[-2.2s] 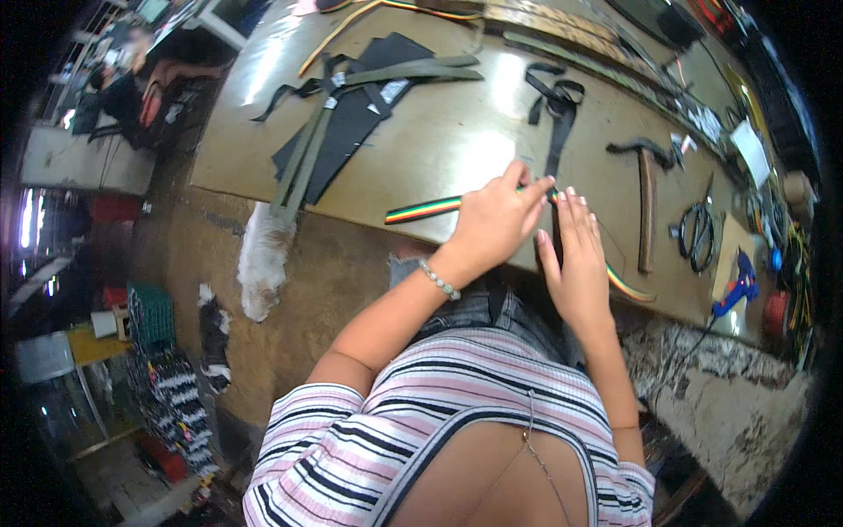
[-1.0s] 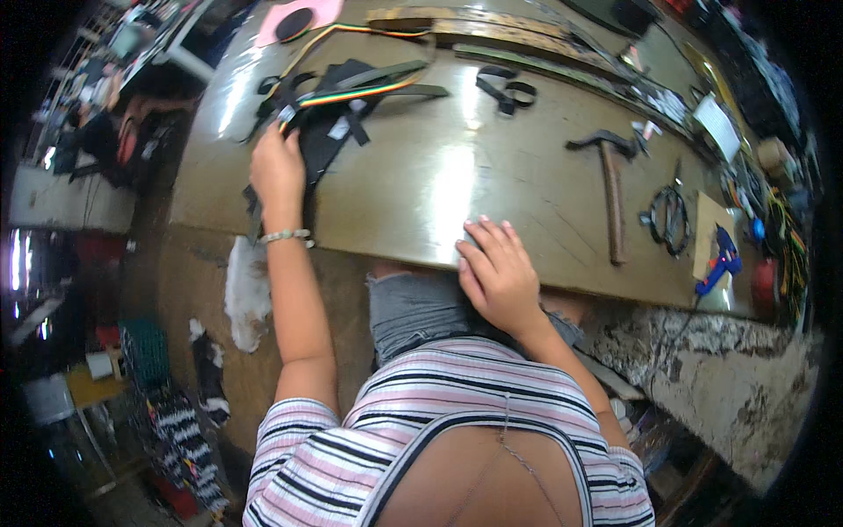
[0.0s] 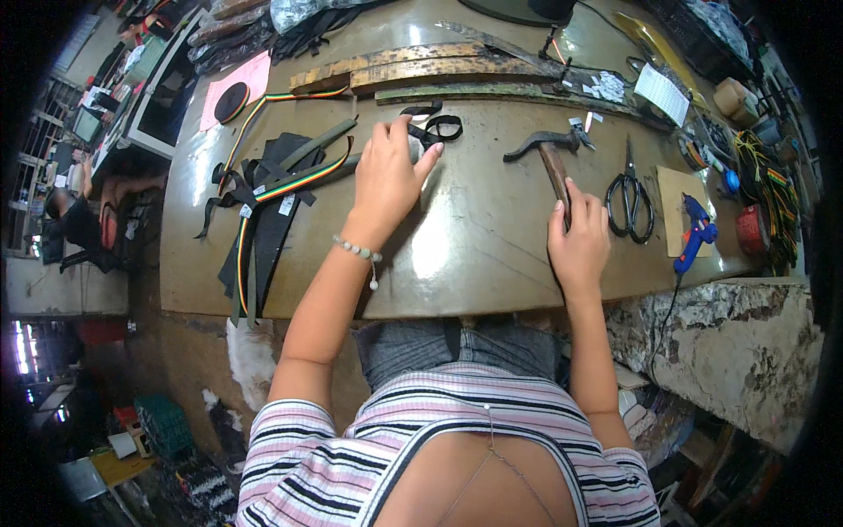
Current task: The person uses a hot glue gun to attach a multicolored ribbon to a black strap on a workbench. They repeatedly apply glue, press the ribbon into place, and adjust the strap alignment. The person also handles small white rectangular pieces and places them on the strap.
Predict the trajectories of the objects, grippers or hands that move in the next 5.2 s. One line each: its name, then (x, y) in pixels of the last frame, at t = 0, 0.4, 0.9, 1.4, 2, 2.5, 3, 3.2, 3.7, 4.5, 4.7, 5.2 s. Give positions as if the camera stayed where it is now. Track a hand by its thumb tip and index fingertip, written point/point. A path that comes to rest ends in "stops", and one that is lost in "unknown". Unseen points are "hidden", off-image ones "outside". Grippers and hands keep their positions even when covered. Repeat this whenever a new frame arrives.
black strap: (432, 128) (447, 200) (446, 247) (429, 220) (468, 196) (460, 209) (450, 204) (446, 154) (425, 178) (435, 192) (435, 192) (434, 201)
left hand: (434, 144)/(409, 131) (440, 198)/(437, 182) (444, 262)/(440, 233) (321, 269)/(327, 264) (472, 263)/(461, 242) (456, 265)/(451, 253) (443, 283)/(435, 280) (435, 276)/(428, 273) (427, 212)/(437, 221) (441, 287)/(435, 278) (445, 287)/(439, 283) (438, 296)/(438, 238)
right hand: (559, 207)/(568, 186) (461, 246)/(460, 214) (464, 242)/(460, 233) (539, 172)/(548, 175) (494, 219)/(479, 199) (469, 202)/(447, 195) (454, 145)/(442, 137) (439, 125)/(440, 103) (433, 142)/(433, 119) (433, 101)/(432, 87) stops

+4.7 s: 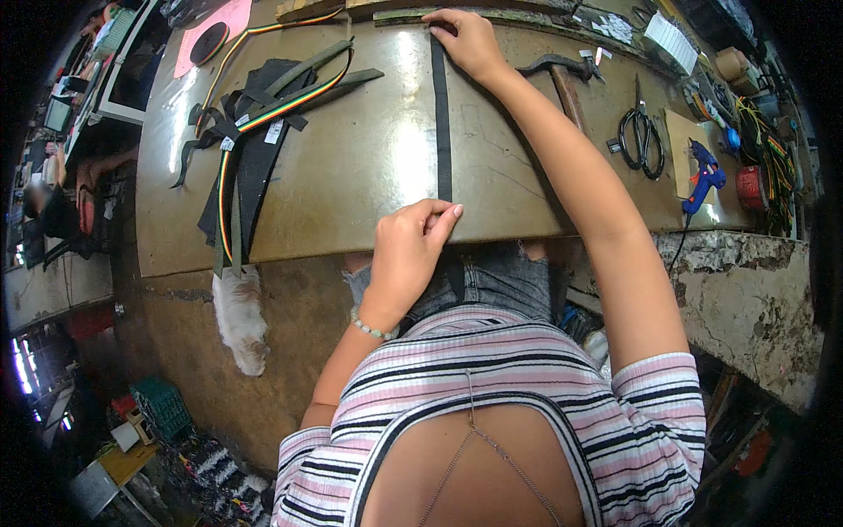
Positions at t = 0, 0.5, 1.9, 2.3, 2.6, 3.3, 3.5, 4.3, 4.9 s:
black strap: (441, 112) (441, 120) (450, 130) (449, 129) (449, 128) (448, 114) (449, 112) (450, 107) (446, 112)
green, yellow and red striped ribbon: (248, 32) (248, 32) (248, 32) (248, 32) (248, 32) (248, 32) (248, 32) outside (447, 112)
blue hot glue gun: (706, 174) (706, 174) (577, 112) (517, 108) (514, 106) (709, 163) (706, 169) stops
left hand: (456, 212)/(448, 209) (447, 224)/(448, 158) (456, 240)/(451, 157) unknown
right hand: (428, 31)/(424, 18) (430, 28)/(430, 12) (596, 96)/(576, 92) (510, 127)/(518, 86) (507, 121)/(514, 82) (707, 150)/(720, 157) (705, 168)/(714, 193) (203, 1)/outside (447, 117)/(449, 117)

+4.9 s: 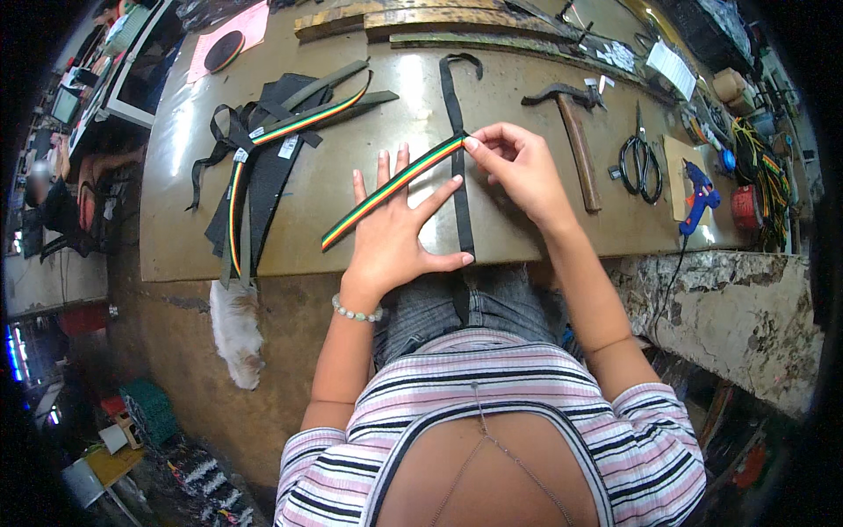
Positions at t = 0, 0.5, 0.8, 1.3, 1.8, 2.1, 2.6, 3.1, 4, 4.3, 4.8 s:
black strap: (457, 137) (457, 140) (457, 141) (457, 142) (457, 139) (459, 134) (457, 136) (457, 134) (456, 142) (459, 148) (462, 157)
green, yellow and red striped ribbon: (462, 138) (457, 153) (458, 153) (457, 152) (457, 154) (461, 154) (455, 154) (455, 153) (456, 155) (457, 159) (460, 169)
blue hot glue gun: (701, 194) (701, 194) (701, 194) (701, 194) (701, 194) (702, 192) (681, 136) (521, 117) (681, 120) (703, 196) (702, 195)
right hand: (460, 142)/(461, 142) (466, 158)/(468, 150) (465, 159)/(466, 151) (470, 178)/(462, 152) (500, 197)/(498, 168) (700, 207)/(720, 230) (677, 148)/(687, 133) (517, 132)/(532, 113) (678, 132)/(683, 131) (700, 210)/(704, 222) (612, 170)/(619, 170)

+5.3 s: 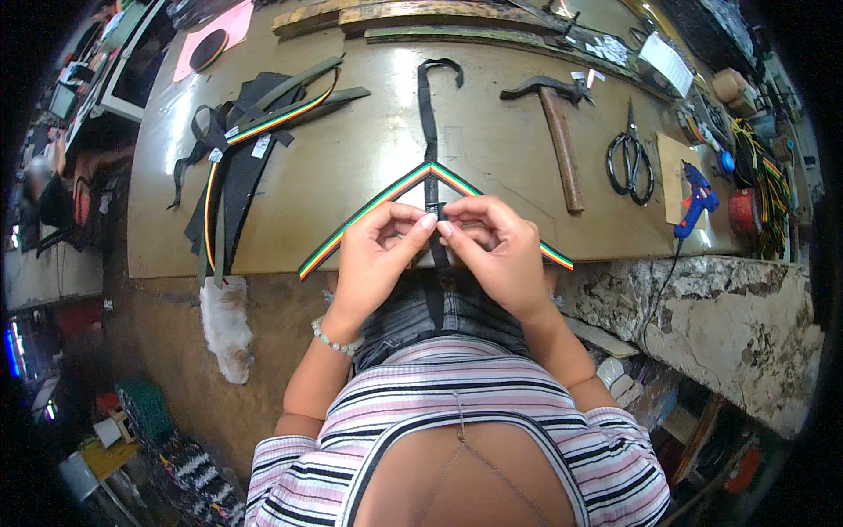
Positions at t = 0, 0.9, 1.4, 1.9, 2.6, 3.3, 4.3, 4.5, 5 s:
small white and black label: (436, 212) (424, 173) (423, 180) (424, 179) (421, 178) hidden (417, 177) stops
left hand: (428, 220)/(428, 217) (423, 181)/(417, 168) (422, 190)/(424, 171) (426, 190)/(427, 171) (435, 185)/(428, 174) (437, 184)/(433, 168) (418, 185)/(419, 169) stops
right hand: (444, 230)/(444, 211) (453, 234)/(447, 212) (458, 207)/(443, 192) (447, 163)/(447, 152) (452, 162)/(449, 150) (425, 113)/(436, 108) (464, 205)/(436, 174) stops

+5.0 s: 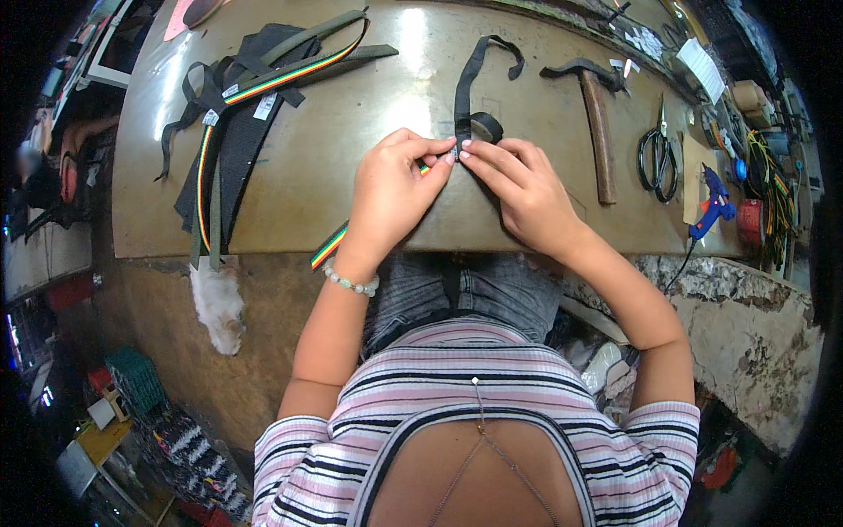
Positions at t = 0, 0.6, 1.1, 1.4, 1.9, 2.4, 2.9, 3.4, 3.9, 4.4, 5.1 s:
striped ribbon joined to black strap: (217, 108) (217, 108) (217, 108) (217, 108) (217, 108) (191, 103) (221, 112) (233, 124) (185, 81) (175, 88) (203, 90)
black strap: (462, 125) (462, 121) (464, 121) (463, 121) (472, 105) stops
green, yellow and red striped ribbon: (454, 153) (449, 149) (464, 150) (465, 152) (473, 137) stops
wooden-handled hammer: (597, 116) (597, 116) (622, 104) (507, 153) (598, 136) (612, 142) (615, 143) (612, 144) stops
olive ribbon joined to black strap: (228, 92) (228, 92) (228, 92) (228, 92) (228, 92) (228, 92) (228, 92) (228, 92) (190, 64) (180, 96) (212, 79)
left hand: (447, 163)/(448, 146) (443, 162)/(444, 136) (428, 177)/(428, 165) (430, 179)/(432, 167) (273, 121)/(255, 110) (186, 119)/(182, 113) (220, 122)/(215, 111) (229, 148)/(206, 113) (191, 97)/(181, 93) (186, 93)/(190, 102) (217, 108)/(194, 88)
right hand: (498, 187)/(468, 154) (487, 176)/(464, 149) (611, 99)/(616, 111) (509, 182)/(518, 176) (593, 144)/(602, 144) (612, 150)/(625, 143) (610, 147)/(624, 139) (610, 149)/(622, 142) stops

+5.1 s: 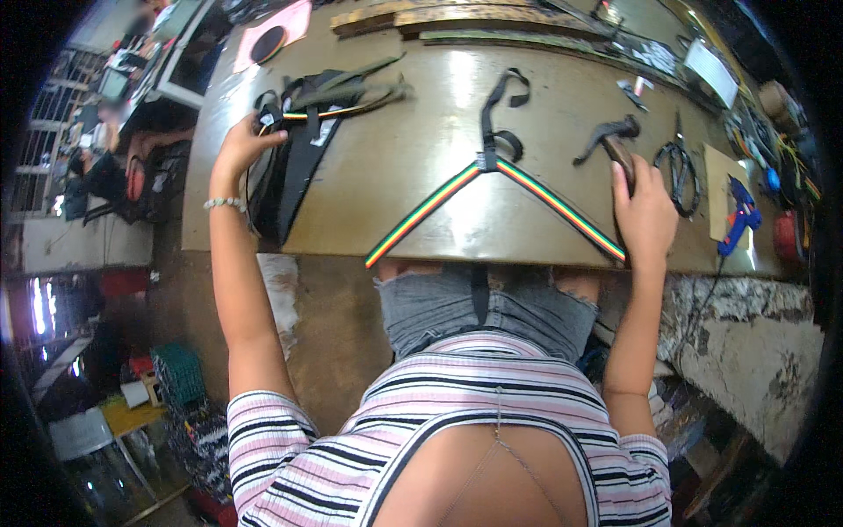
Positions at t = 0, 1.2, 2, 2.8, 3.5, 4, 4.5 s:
black strap: (487, 134) (525, 153) (497, 191) (502, 195) (503, 205) stops
green, yellow and red striped ribbon: (487, 162) (508, 183) (497, 166) (510, 177) stops
blue hot glue gun: (740, 215) (740, 215) (740, 215) (740, 215) (678, 153) (573, 150) (570, 193)
left hand: (282, 135)/(263, 117) (493, 187)/(484, 169) (483, 184)/(496, 153) (491, 186)/(502, 173) (490, 185)/(485, 176) stops
right hand: (619, 168)/(636, 159) (515, 191)/(511, 199) (513, 188)/(504, 168) (507, 262)/(493, 243) (680, 167)/(684, 150) (561, 162)/(578, 130) (557, 204)/(575, 162)

